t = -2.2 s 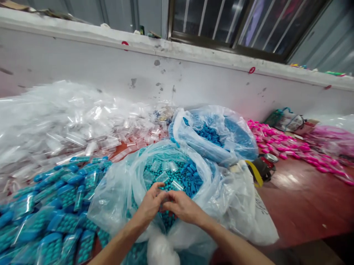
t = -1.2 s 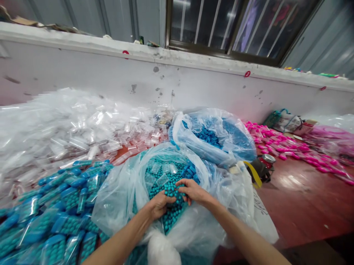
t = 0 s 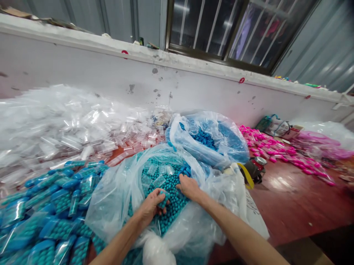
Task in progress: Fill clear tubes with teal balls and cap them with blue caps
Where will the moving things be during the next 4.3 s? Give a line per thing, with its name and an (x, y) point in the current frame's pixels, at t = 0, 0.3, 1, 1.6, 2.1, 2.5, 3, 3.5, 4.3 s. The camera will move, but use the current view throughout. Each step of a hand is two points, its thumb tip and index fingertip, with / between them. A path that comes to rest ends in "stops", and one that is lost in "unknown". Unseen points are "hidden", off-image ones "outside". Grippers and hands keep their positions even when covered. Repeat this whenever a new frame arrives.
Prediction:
clear tube for teal balls: (163, 200) (163, 202) (166, 204) (167, 202) (167, 203) (166, 204) (166, 205) (167, 212) (167, 206)
blue cap: hidden (181, 176) (170, 192) (171, 191) (169, 192) (167, 192) (168, 193) (168, 200) (169, 196)
left hand: (168, 193)/(166, 194) (167, 194)/(167, 191) (170, 197)/(169, 194) (170, 195)/(171, 189) (168, 196)/(170, 189) (172, 191)/(170, 187) (170, 192)/(169, 187) (171, 199)/(171, 193) (171, 197)/(167, 186)
right hand: (180, 184)/(180, 180) (178, 179)/(176, 176) (171, 194)/(169, 192) (176, 187)/(171, 189) (171, 192)/(171, 191) (172, 194)/(168, 198) (172, 195)/(169, 202) (173, 201)/(170, 210) (168, 205)/(166, 186)

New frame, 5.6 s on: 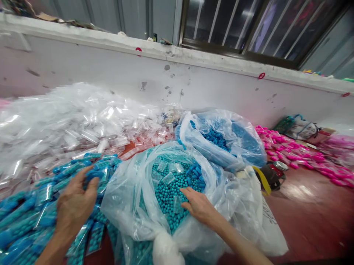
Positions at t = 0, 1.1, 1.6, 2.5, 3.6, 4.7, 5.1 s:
clear tube for teal balls: (88, 188) (80, 217) stops
blue cap: (93, 177) (66, 221) stops
clear tube for teal balls: (179, 204) hidden (174, 195) (171, 193) (176, 192) (174, 200) (174, 201)
blue cap: hidden hidden hidden hidden (186, 186) (177, 190) (178, 191)
left hand: (99, 176)/(93, 165) (173, 196)/(173, 196) (182, 191)/(179, 192) (179, 193)/(177, 190) (182, 193)/(180, 194) (182, 191)/(179, 184) (180, 192)/(178, 187)
right hand: (183, 205)/(179, 191) (181, 179)/(178, 176) (189, 183)/(181, 179) (186, 182)/(184, 183) (185, 183)/(182, 190) (183, 190)/(176, 189) (185, 193)/(181, 183)

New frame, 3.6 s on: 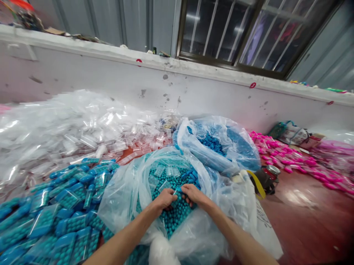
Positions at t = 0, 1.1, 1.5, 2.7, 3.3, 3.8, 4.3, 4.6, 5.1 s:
clear tube for teal balls: (174, 197) (171, 204) (171, 205) (161, 199) hidden hidden hidden hidden hidden
blue cap: (184, 191) (174, 194) (175, 195) (163, 187) hidden hidden hidden hidden hidden
left hand: (179, 198)/(178, 199) (178, 195)/(176, 189) (177, 195)/(176, 191) (164, 190)/(163, 183) (130, 192)/(134, 182) (170, 206)/(174, 202) (181, 201)/(179, 200) (180, 205)/(179, 204) (175, 198)/(175, 196)
right hand: (182, 188)/(179, 195) (180, 194)/(173, 194) (182, 197)/(178, 187) (162, 214)/(167, 182) (164, 232)/(161, 219) (174, 204)/(176, 210) (178, 191)/(179, 195) (178, 188)/(177, 193) (185, 200)/(179, 199)

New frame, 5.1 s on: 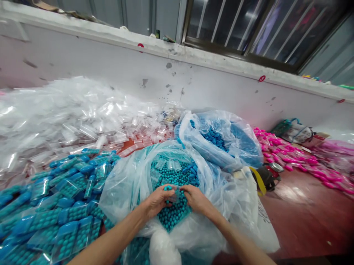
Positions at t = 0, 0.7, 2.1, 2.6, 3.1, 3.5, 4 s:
clear tube for teal balls: (173, 195) (177, 188) (172, 197) stops
left hand: (177, 192)/(176, 189) (181, 187)/(179, 185) (184, 194)/(180, 194) (183, 192)/(180, 193) (180, 185)/(178, 182) (177, 189)/(179, 183) (178, 188)/(177, 176)
right hand: (185, 193)/(179, 192) (180, 182)/(180, 184) (190, 181)/(187, 181) (183, 188)/(176, 186) (180, 186)/(176, 193) (182, 185)/(178, 179) (170, 207)/(172, 179)

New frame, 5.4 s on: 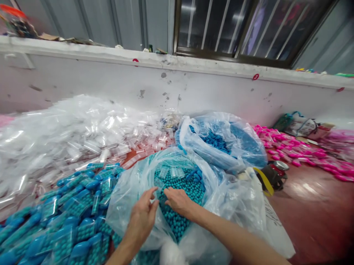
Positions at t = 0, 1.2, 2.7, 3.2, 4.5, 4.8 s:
clear tube for teal balls: (161, 197) (177, 199) (176, 199) (177, 201) (176, 204) (175, 205)
blue cap: hidden hidden (187, 188) (180, 192) (178, 193) (177, 195)
left hand: (155, 199)/(157, 188) (185, 195)/(184, 196) (183, 192)/(180, 196) (182, 193)/(180, 195) (181, 194)/(180, 189) (182, 196)/(180, 192)
right hand: (167, 202)/(165, 196) (189, 177)/(184, 177) (190, 191)/(186, 188) (184, 193)/(179, 190) (184, 199)/(176, 197) (186, 198)/(181, 188)

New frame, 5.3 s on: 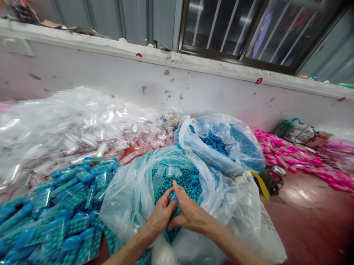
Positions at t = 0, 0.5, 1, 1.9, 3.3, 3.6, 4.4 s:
clear tube for teal balls: (173, 208) (172, 207) (170, 209) (171, 213) (81, 226) stops
blue cap: (173, 197) (172, 194) (171, 198) (170, 198) (87, 211) stops
left hand: (179, 200)/(179, 188) (175, 197)/(174, 188) (173, 202)/(172, 189) (175, 200)/(174, 196) (147, 184)/(151, 185) (161, 195)/(168, 192) (177, 197)/(178, 195)
right hand: (171, 223)/(174, 182) (167, 220)/(173, 184) (170, 214)/(170, 192) (166, 223)/(169, 191) (188, 195)/(188, 193) (193, 188)/(189, 187) (182, 195)/(177, 189)

